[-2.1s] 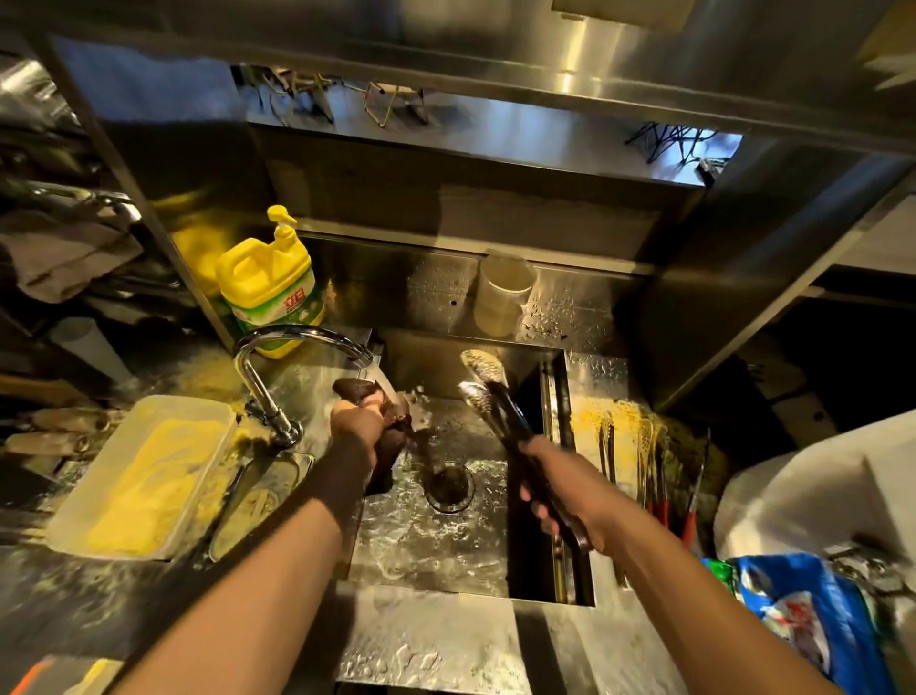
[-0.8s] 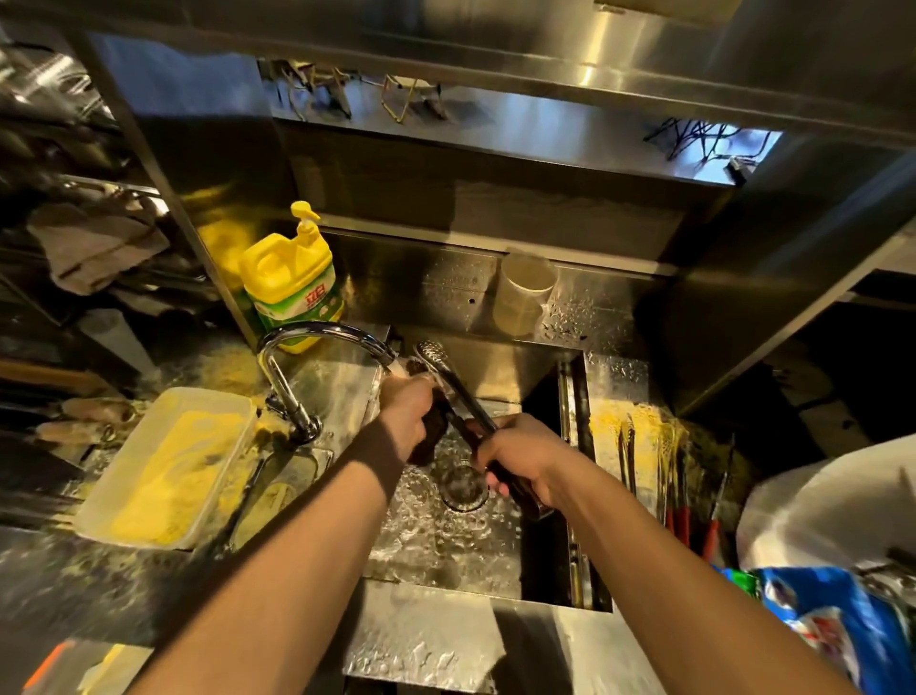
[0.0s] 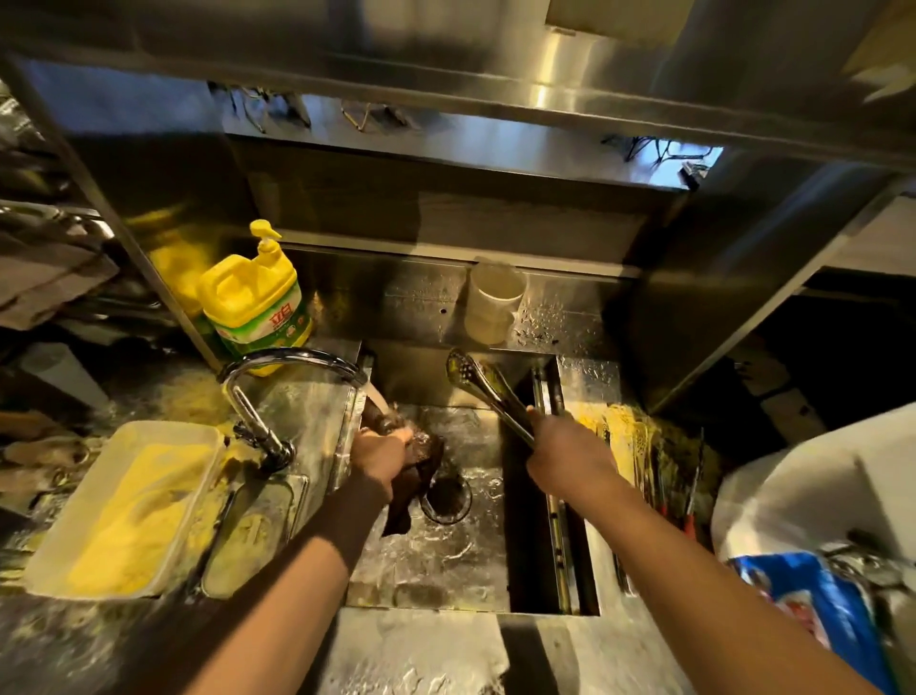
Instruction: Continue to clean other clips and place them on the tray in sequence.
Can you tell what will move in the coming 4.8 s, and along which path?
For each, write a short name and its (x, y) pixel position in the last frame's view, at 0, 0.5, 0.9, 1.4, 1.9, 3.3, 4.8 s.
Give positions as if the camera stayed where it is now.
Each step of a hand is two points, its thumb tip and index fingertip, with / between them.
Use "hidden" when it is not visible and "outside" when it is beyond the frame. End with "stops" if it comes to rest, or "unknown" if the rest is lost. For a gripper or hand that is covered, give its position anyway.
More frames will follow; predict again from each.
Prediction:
dark brown cloth: (409, 470) (456, 471) (664, 530) outside outside (756, 680) (616, 570)
steel tongs with perforated tips: (512, 413) (537, 435) (799, 526) outside outside hidden hidden
long red-handled tongs: (686, 504) (686, 504) (686, 504) (686, 504) (686, 504) (686, 504) (743, 524)
left hand: (413, 432)/(408, 432) (475, 447)/(467, 441) (686, 518)/(677, 505) outside outside (768, 655)/(766, 648) (628, 537)/(622, 533)
right hand: (543, 455)/(531, 417) (544, 487)/(531, 461) (778, 617)/(782, 612) outside outside (854, 659)/(875, 687) (729, 530)/(738, 530)

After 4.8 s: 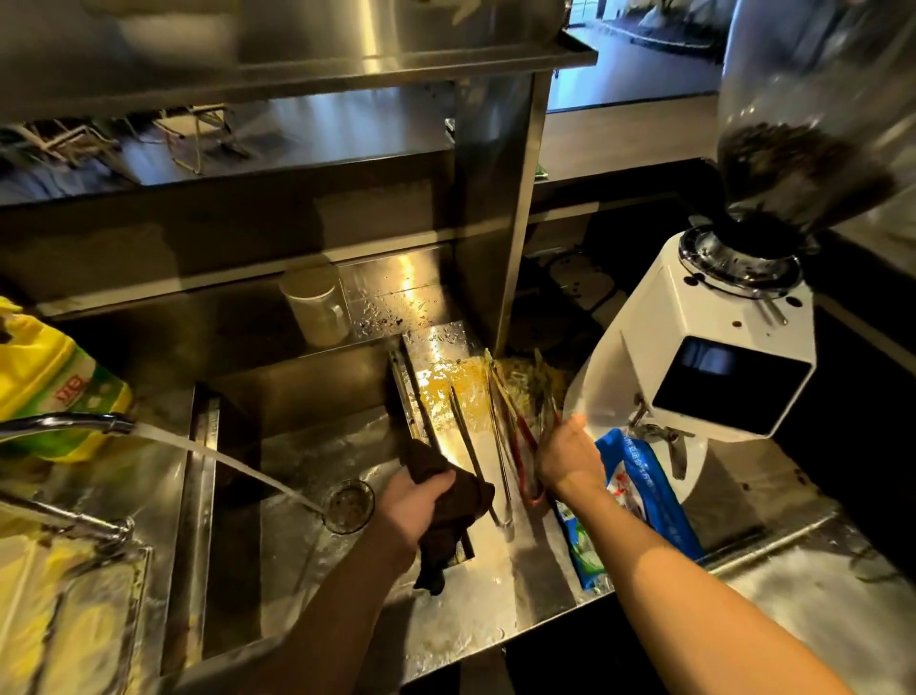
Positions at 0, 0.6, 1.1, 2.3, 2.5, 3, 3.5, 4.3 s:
dark brown cloth: (451, 509) (257, 496) (212, 488) (235, 477) (247, 484) (244, 488) (235, 473) (241, 496)
long red-handled tongs: (550, 423) (341, 431) (216, 483) (313, 452) (306, 461) (264, 478) (248, 469) (324, 433)
left hand: (454, 474)/(451, 473) (229, 453)/(251, 464) (206, 440)/(213, 444) (221, 448)/(224, 459) (223, 452)/(237, 457) (225, 452)/(233, 457) (226, 431)/(220, 430) (232, 465)/(229, 467)
right hand: (552, 432)/(564, 429) (336, 455)/(335, 471) (185, 514)/(216, 530) (313, 471)/(325, 498) (291, 507)/(317, 472) (282, 539)/(270, 511) (259, 522)/(267, 512) (342, 480)/(349, 465)

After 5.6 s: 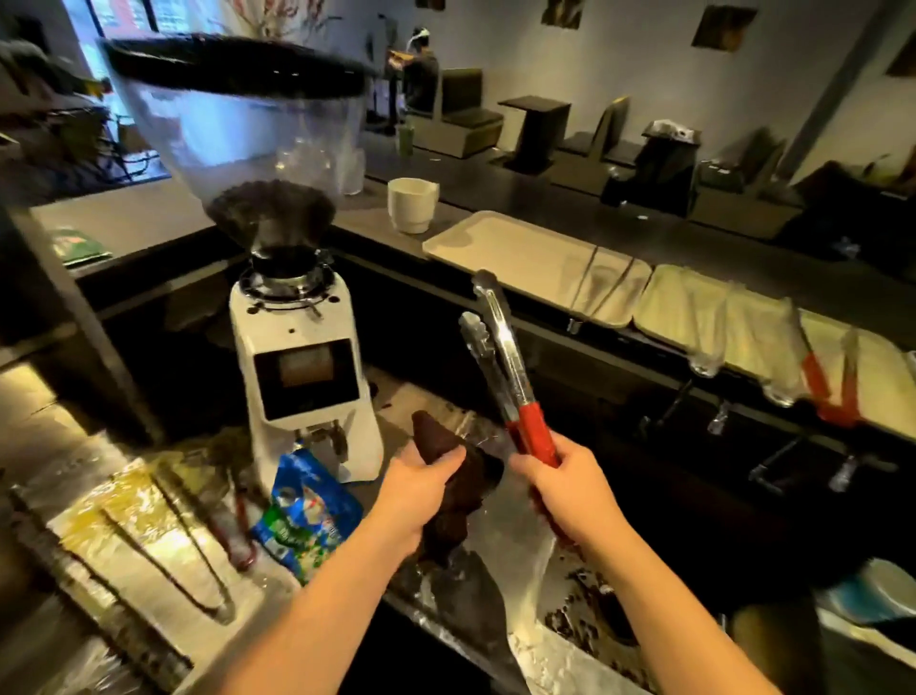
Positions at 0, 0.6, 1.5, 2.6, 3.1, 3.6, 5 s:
dark brown cloth: (455, 484) (502, 432) (460, 392) outside outside outside outside
long red-handled tongs: (518, 406) (544, 283) (548, 269) hidden hidden hidden hidden
steel tongs with slotted tips: (179, 552) (179, 552) (179, 552) (183, 543) (24, 592) outside outside
left hand: (463, 449)/(453, 445) (503, 396)/(486, 394) (462, 363)/(462, 351) (48, 676)/(48, 675) outside outside outside
right hand: (509, 461)/(512, 445) (557, 274)/(559, 289) (502, 280)/(518, 289) (169, 585)/(195, 556) (5, 644)/(21, 639) outside outside

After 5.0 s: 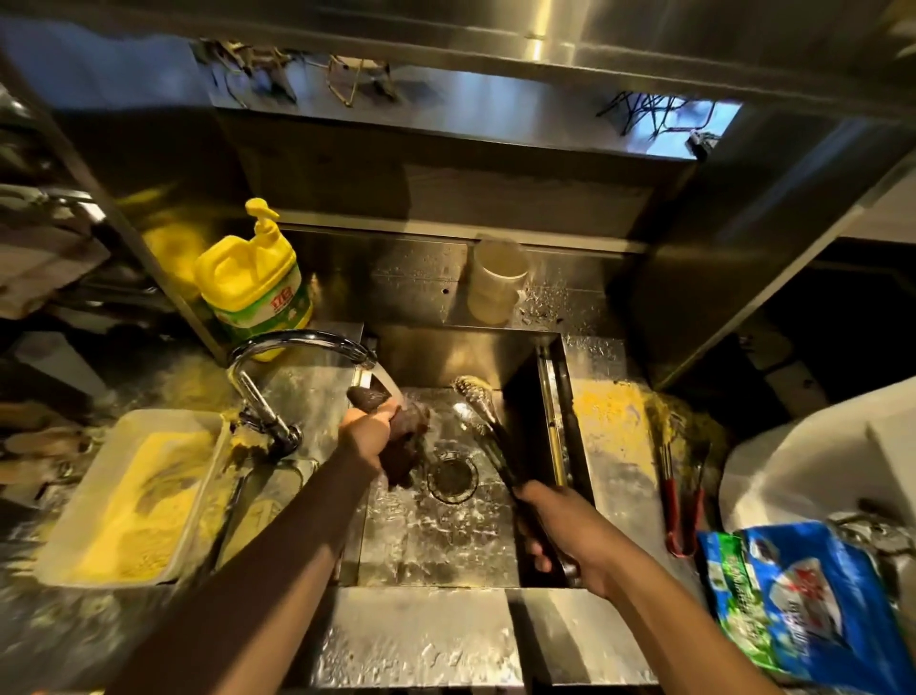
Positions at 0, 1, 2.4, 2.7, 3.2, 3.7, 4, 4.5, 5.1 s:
dark brown cloth: (399, 430) (436, 451) (460, 477) (574, 474) outside outside outside outside outside
steel tongs with slotted tips: (508, 466) (458, 439) (556, 432) (686, 452) outside outside outside outside outside
left hand: (399, 400)/(390, 410) (432, 411)/(425, 406) (483, 440)/(470, 444) (599, 441)/(587, 444) outside outside outside outside outside
right hand: (514, 491)/(518, 516) (473, 499)/(461, 483) (569, 484)/(588, 429) (681, 509)/(684, 498) outside outside outside outside outside

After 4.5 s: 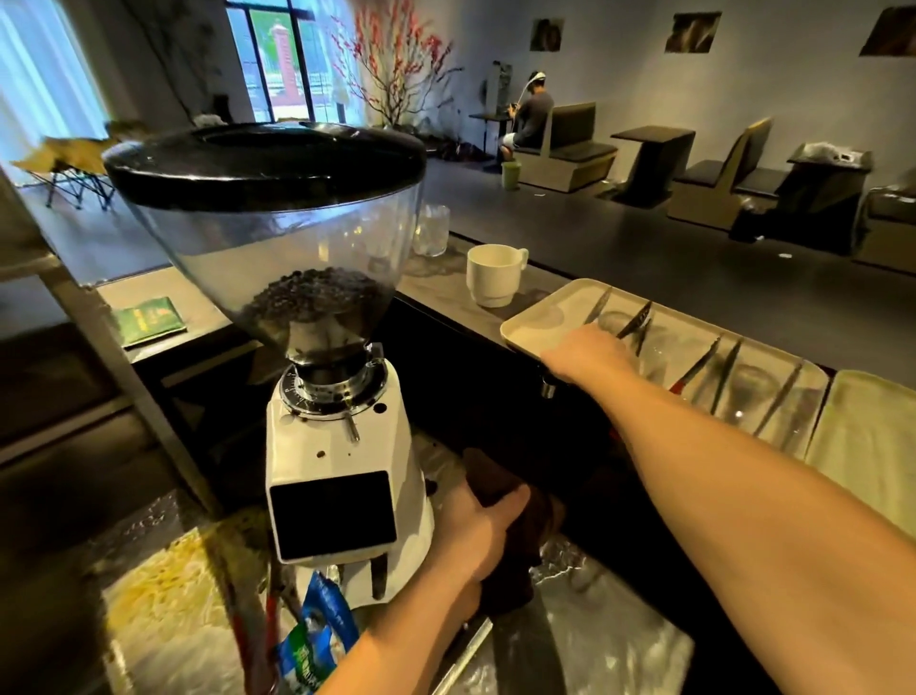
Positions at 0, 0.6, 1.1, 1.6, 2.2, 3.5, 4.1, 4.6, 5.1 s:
dark brown cloth: (512, 533) (484, 593) outside outside outside outside outside outside outside
short red-handled tongs: (255, 623) (255, 623) (255, 623) (256, 603) (63, 665) outside outside outside outside
left hand: (522, 494)/(512, 481) (493, 556)/(493, 547) outside outside outside outside outside outside outside
right hand: (550, 358)/(579, 352) (511, 463)/(524, 483) (286, 663)/(296, 677) (225, 648)/(266, 616) outside outside outside outside outside

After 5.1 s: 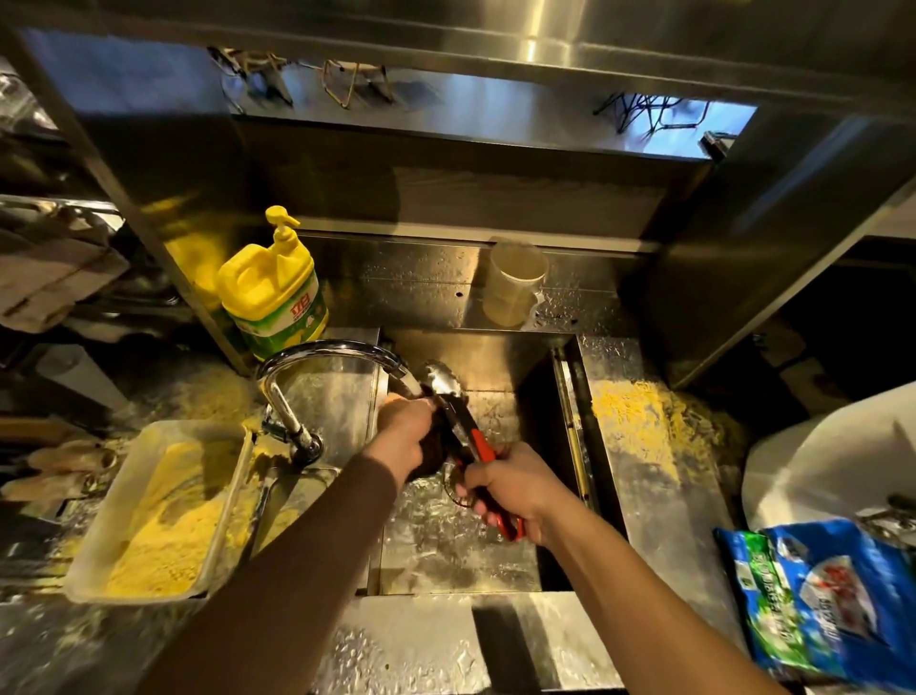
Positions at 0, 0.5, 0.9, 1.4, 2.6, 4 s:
dark brown cloth: (432, 444) (430, 451) (452, 494) (601, 501) hidden outside
short red-handled tongs: (474, 447) (489, 463) (548, 444) (745, 510) hidden hidden
left hand: (435, 408)/(432, 403) (419, 408)/(414, 406) (454, 454)/(448, 459) (623, 474)/(618, 472) unknown
right hand: (464, 486)/(461, 482) (484, 509)/(481, 501) (556, 473)/(571, 465) (724, 553)/(724, 533) unknown

